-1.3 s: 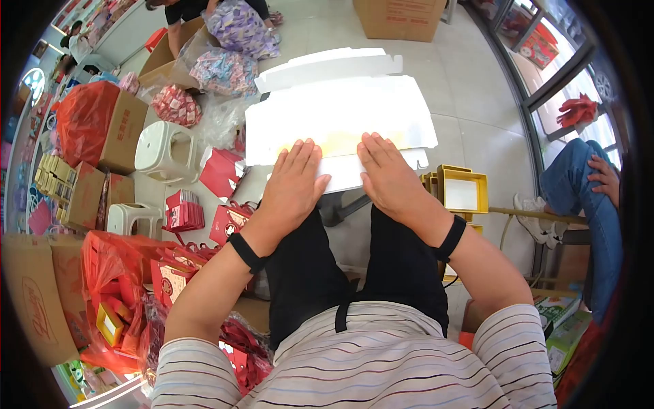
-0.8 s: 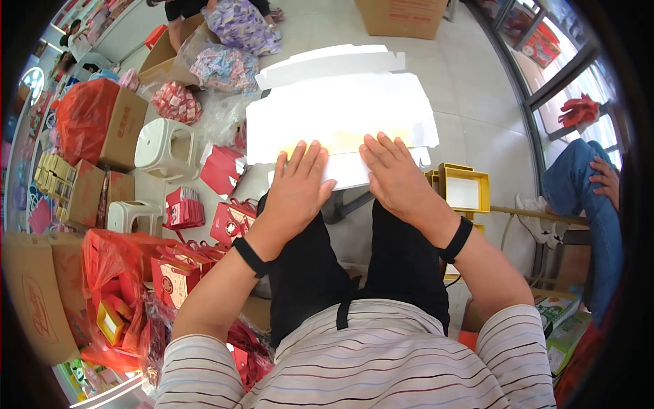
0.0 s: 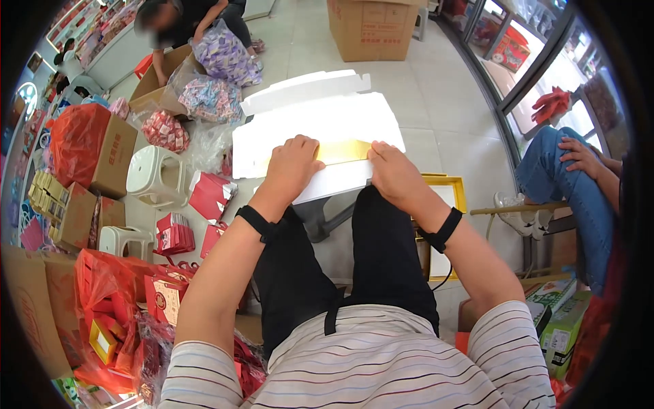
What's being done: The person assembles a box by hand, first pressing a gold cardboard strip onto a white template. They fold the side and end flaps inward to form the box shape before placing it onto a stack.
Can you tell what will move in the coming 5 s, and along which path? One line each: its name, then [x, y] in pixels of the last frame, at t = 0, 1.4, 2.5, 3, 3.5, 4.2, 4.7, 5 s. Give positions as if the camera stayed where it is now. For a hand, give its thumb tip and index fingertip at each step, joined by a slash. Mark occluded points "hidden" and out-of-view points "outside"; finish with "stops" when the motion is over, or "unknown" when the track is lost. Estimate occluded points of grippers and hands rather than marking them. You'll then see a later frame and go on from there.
white and gold cardboard box blank: [315, 125] [306, 135] [306, 119] [307, 119] [307, 117] [307, 114] [313, 119] [314, 115]
left hand: [320, 165]/[315, 146] [297, 199]/[295, 187] [305, 154]/[285, 159] [305, 157]/[286, 159] [309, 163]/[299, 146] [307, 165]/[306, 154] [307, 170]/[309, 164] [307, 160]/[304, 154]
right hand: [377, 171]/[370, 150] [341, 183]/[342, 177] [334, 145]/[341, 143] [333, 146]/[340, 142] [333, 148]/[343, 143] [341, 159]/[337, 151] [351, 165]/[346, 162] [346, 148]/[346, 143]

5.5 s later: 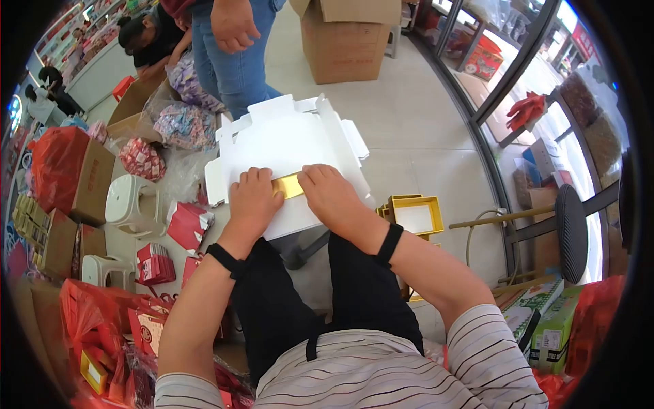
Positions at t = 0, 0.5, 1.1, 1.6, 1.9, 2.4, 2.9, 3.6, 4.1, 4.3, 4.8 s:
white and gold cardboard box blank: [280, 149] [281, 154] [278, 156] [278, 155] [276, 157] [285, 166] [286, 199] [300, 212] [298, 220] stops
left hand: [275, 193]/[268, 176] [290, 221]/[283, 193] [297, 221]/[290, 194] [281, 224]/[268, 201] [262, 214]/[243, 185] [278, 218]/[276, 209] [282, 277]/[300, 268] [263, 256]/[265, 238] [264, 260]/[268, 242] [263, 261]/[269, 244] [280, 250]/[272, 247]
right hand: [310, 194]/[302, 178] [304, 219]/[298, 194] [310, 217]/[300, 193] [323, 212]/[314, 188] [347, 198]/[338, 175] [368, 177]/[357, 175] [344, 205]/[357, 195] [345, 216]/[345, 193] [346, 246]/[336, 223] [350, 255]/[337, 228] [351, 251]/[335, 225]

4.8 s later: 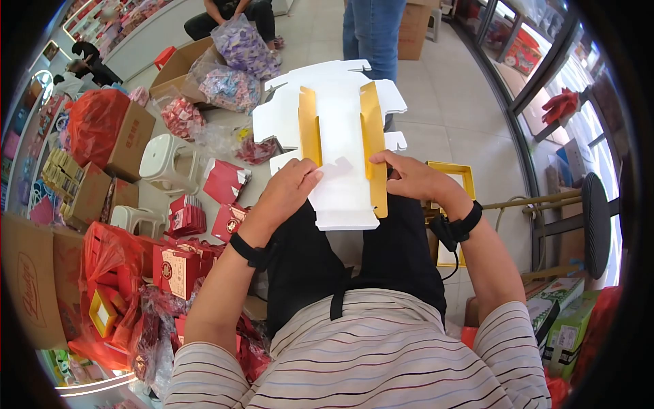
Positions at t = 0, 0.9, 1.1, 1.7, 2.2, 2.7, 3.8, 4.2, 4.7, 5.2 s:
white and gold cardboard box blank: [341, 151] [341, 146] [341, 143] [337, 134] [337, 127] [337, 125] [327, 101] [329, 101] [333, 100] [337, 100]
left hand: [320, 175]/[312, 174] [318, 165]/[309, 166] [321, 169]/[312, 170] [324, 162]/[317, 160] [332, 158]/[336, 146] [332, 154]/[332, 152] [309, 166]/[312, 143] [307, 154]/[316, 130] [313, 146]/[332, 117] [320, 152]/[340, 129]
right hand: [386, 185]/[373, 163] [378, 178]/[379, 175] [372, 161]/[379, 162] [361, 153]/[367, 154] [361, 156]/[367, 154] [373, 158]/[367, 149] [360, 125]/[362, 126] [359, 125]/[362, 126] [363, 126]/[366, 130] [371, 153]/[367, 136]

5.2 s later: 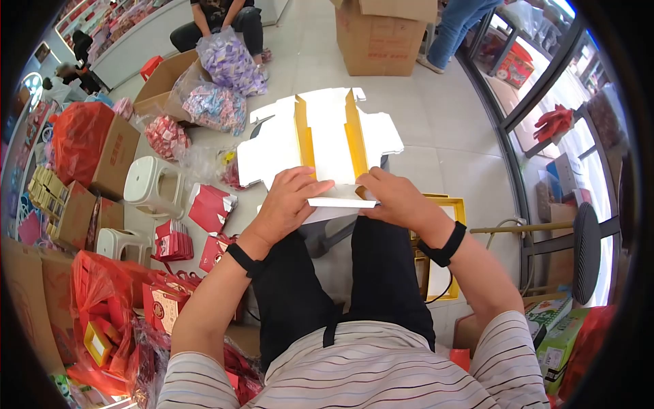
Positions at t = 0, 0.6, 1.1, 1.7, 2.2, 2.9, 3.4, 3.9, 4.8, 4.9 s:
left hand: [311, 204]/[333, 184] [317, 189]/[320, 178] [320, 182]/[310, 152] [320, 195]/[321, 183] [315, 191]/[314, 180] [313, 190]/[313, 172] [307, 195]/[303, 189] [304, 206]/[307, 177] [301, 209]/[301, 175] [300, 213]/[304, 177]
right hand: [365, 206]/[362, 188] [351, 183]/[357, 178] [349, 179]/[361, 148] [353, 193]/[360, 182] [354, 191]/[361, 184] [354, 189]/[361, 184] [355, 192]/[362, 185] [354, 197]/[349, 172] [312, 203]/[307, 199] [311, 203]/[306, 201]

